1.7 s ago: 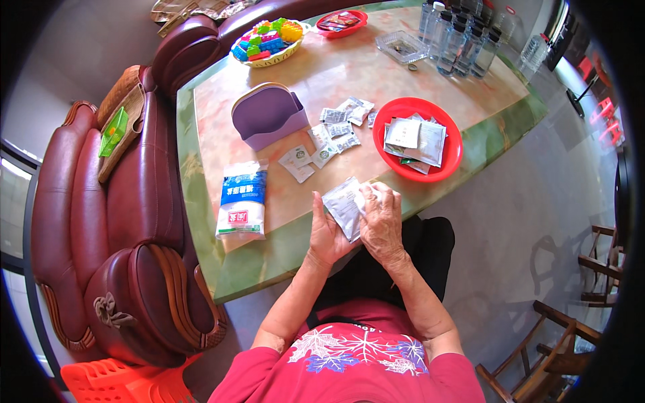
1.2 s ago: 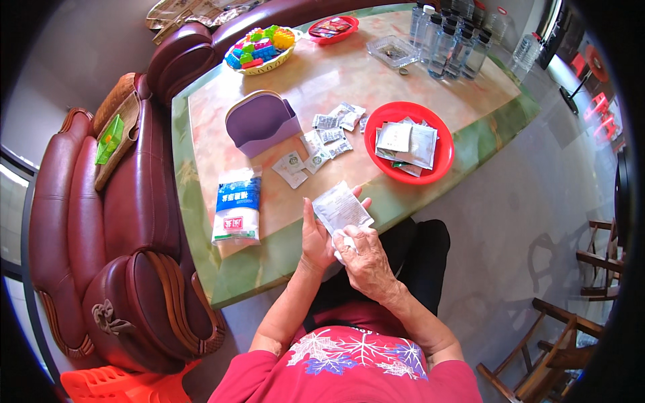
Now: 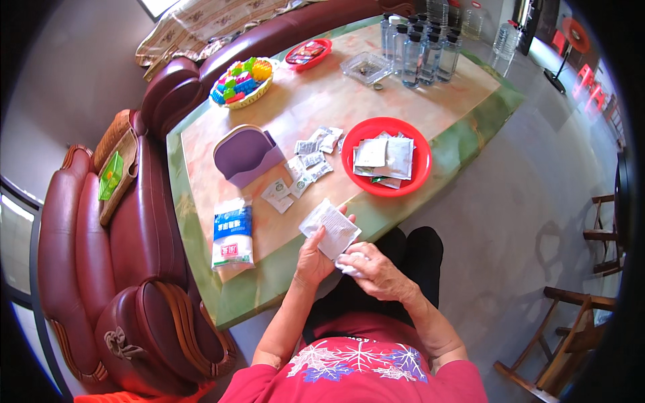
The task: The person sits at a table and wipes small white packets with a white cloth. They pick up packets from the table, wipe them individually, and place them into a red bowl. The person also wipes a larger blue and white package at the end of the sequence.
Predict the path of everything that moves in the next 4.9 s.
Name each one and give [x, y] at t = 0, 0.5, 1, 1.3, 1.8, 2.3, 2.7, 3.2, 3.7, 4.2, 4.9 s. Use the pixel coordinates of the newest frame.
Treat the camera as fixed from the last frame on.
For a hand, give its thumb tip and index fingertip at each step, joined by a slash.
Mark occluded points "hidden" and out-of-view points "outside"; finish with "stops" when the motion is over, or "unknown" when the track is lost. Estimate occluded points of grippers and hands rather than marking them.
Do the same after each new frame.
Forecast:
crumpled white cloth: [350, 265] [357, 215] [352, 218] [357, 216] [360, 216] [362, 216] [361, 217] [362, 214] [331, 232] [323, 244] [324, 237]
large square white packet: [330, 229] [322, 176] [378, 138] stops
small white packet: [281, 204] [281, 204] [281, 204] [281, 204] [281, 204] [285, 205] [287, 206] [332, 237] [318, 242] hidden hidden
left hand: [323, 224]/[334, 208] [310, 179]/[312, 169] [371, 141]/[365, 130] [353, 165]/[336, 149] [300, 231]/[284, 213] [296, 211]/[281, 193] [298, 216]/[289, 201] [333, 260]/[330, 248] [330, 264]/[329, 256] stops
right hand: [352, 276]/[340, 261] [356, 223]/[357, 212] [352, 229]/[353, 217] [355, 226]/[355, 214] [362, 228]/[356, 212] [363, 228]/[357, 210] [363, 229]/[357, 212] [364, 223]/[360, 206] [332, 242]/[327, 225] [326, 251]/[318, 237] [330, 244]/[322, 231]

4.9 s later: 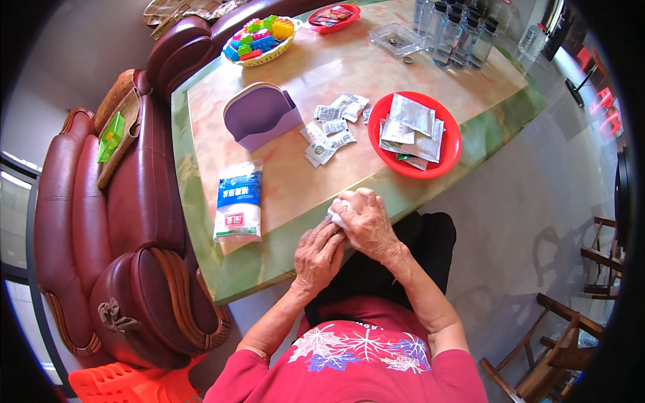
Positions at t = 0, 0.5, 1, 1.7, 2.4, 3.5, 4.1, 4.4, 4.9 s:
crumpled white cloth: [339, 213] [360, 228] [357, 222] [335, 213] [384, 197] [342, 203] [343, 209] [341, 227] [346, 217]
small white packet: hidden [337, 220] [336, 217] [344, 221] [353, 225] [335, 219] [333, 219] [329, 216] [333, 226]
left hand: [342, 241]/[342, 232] [343, 241]/[347, 227] [361, 244]/[359, 231] [359, 245]/[359, 236] [340, 235]/[335, 233] [324, 218]/[327, 219] [320, 217]/[324, 217] [316, 215]/[321, 213] [329, 216]/[332, 216]
right hand: [345, 221]/[337, 205] [358, 236]/[362, 219] [357, 233]/[350, 221] [337, 219]/[329, 210] [379, 201]/[377, 183] [344, 213]/[341, 193] [351, 222]/[344, 201] [345, 239]/[337, 222] [348, 228]/[345, 206]

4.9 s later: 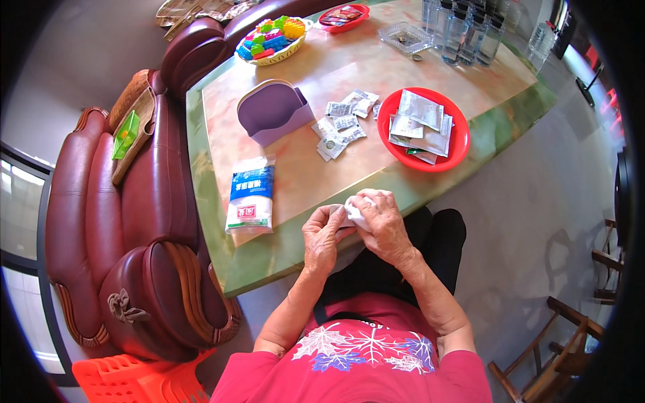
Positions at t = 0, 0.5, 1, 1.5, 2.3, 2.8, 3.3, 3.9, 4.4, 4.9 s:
crumpled white cloth: [356, 211] [373, 217] [363, 229] [347, 213] [324, 210] [381, 203] [336, 225] [340, 202] [354, 219] [360, 210]
left hand: [339, 209]/[343, 210] [329, 208]/[335, 208] [327, 209]/[331, 208] [324, 209]/[329, 209] [311, 206]/[328, 198] [326, 209]/[334, 200] [323, 211]/[334, 202] [322, 208]/[336, 199] [337, 211]/[342, 201] [332, 208]/[340, 201]
right hand: [358, 221]/[354, 199] [364, 224]/[366, 206] [355, 234]/[358, 225] [348, 224]/[344, 203] [329, 230]/[321, 202] [371, 211]/[385, 184] [340, 228]/[336, 209] [344, 204]/[348, 181] [351, 232]/[345, 207] [354, 217]/[353, 199]

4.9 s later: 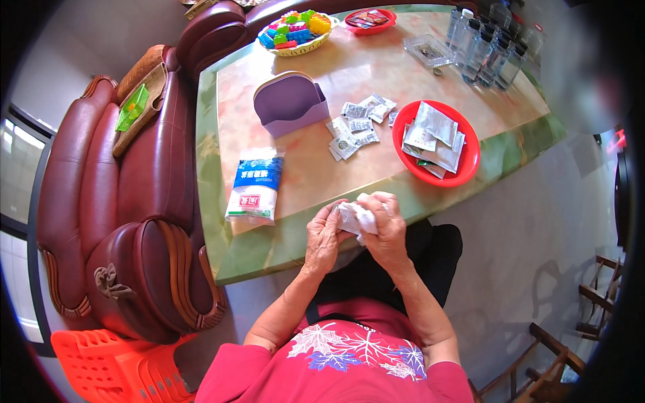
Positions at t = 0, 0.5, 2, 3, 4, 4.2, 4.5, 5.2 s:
crumpled white cloth: [366, 215] [371, 238] [387, 212] [393, 212] [393, 209] [392, 208] [396, 209] [365, 193]
small white packet: [348, 218] [350, 219] [409, 147] [411, 137] stops
narrow white packet: [338, 128] [338, 128] [338, 128] [338, 128] [341, 120] [351, 147] [366, 194] [356, 199]
left hand: [337, 209]/[345, 202] [334, 207]/[346, 200] [394, 133]/[393, 126] [320, 185]/[318, 166] [335, 135]/[330, 132] [333, 127]/[331, 129] [351, 186]/[350, 188] [350, 199]/[352, 194]
right hand: [358, 220]/[360, 202] [371, 243]/[364, 230] [386, 211]/[390, 201] [391, 212]/[392, 200] [391, 213]/[393, 199] [391, 212]/[393, 198] [394, 209]/[397, 195] [370, 199]/[369, 177]

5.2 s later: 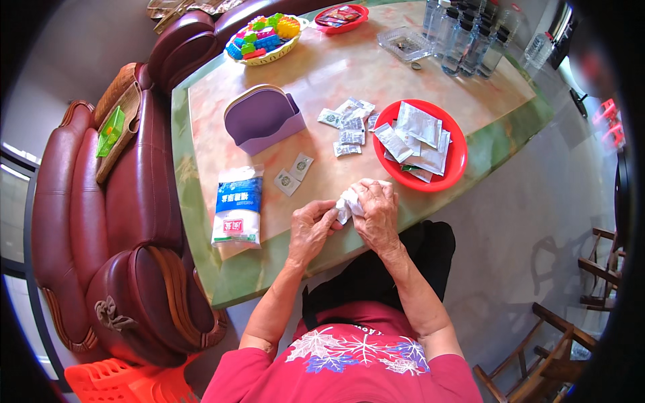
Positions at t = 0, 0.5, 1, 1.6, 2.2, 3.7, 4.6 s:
crumpled white cloth: [350, 203] [343, 204] [350, 214] [394, 220] [371, 210] [350, 224] [337, 201]
narrow white packet: [341, 212] [347, 203] [353, 195] [352, 211] [351, 225] [341, 218] [343, 227]
left hand: [335, 211]/[336, 205] [334, 211]/[336, 204] [336, 209]/[334, 203] [337, 220]/[337, 217] [342, 245]/[343, 242] [355, 251]/[353, 244] [357, 253]/[357, 247]
right hand: [355, 208]/[352, 186] [344, 213]/[340, 191] [350, 227]/[341, 208] [377, 221]/[386, 202] [371, 217]/[367, 198] [348, 232]/[343, 216] [339, 205]/[333, 190]

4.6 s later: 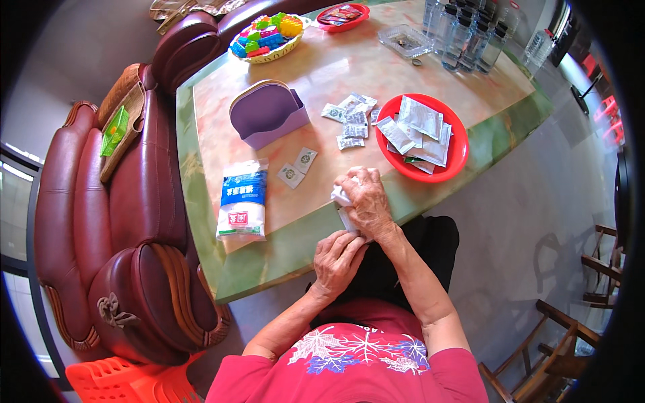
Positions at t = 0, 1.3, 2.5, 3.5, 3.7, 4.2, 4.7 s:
crumpled white cloth: [342, 194] [346, 193] [323, 225] [362, 202] [369, 198] [372, 200] [378, 208]
narrow white packet: [348, 219] [354, 224] hidden [441, 143] [448, 144] [453, 156] [453, 156]
left hand: [361, 246]/[362, 239] [349, 240]/[347, 238] [321, 224]/[320, 225] [419, 146]/[418, 145] [436, 149]/[435, 149] [434, 166]/[433, 158] [342, 115]/[331, 101]
right hand: [344, 198]/[337, 183] [347, 198]/[344, 182] [327, 230]/[321, 208] [370, 212]/[377, 194] [368, 211]/[373, 196] [375, 208]/[378, 195] [379, 211]/[381, 193]

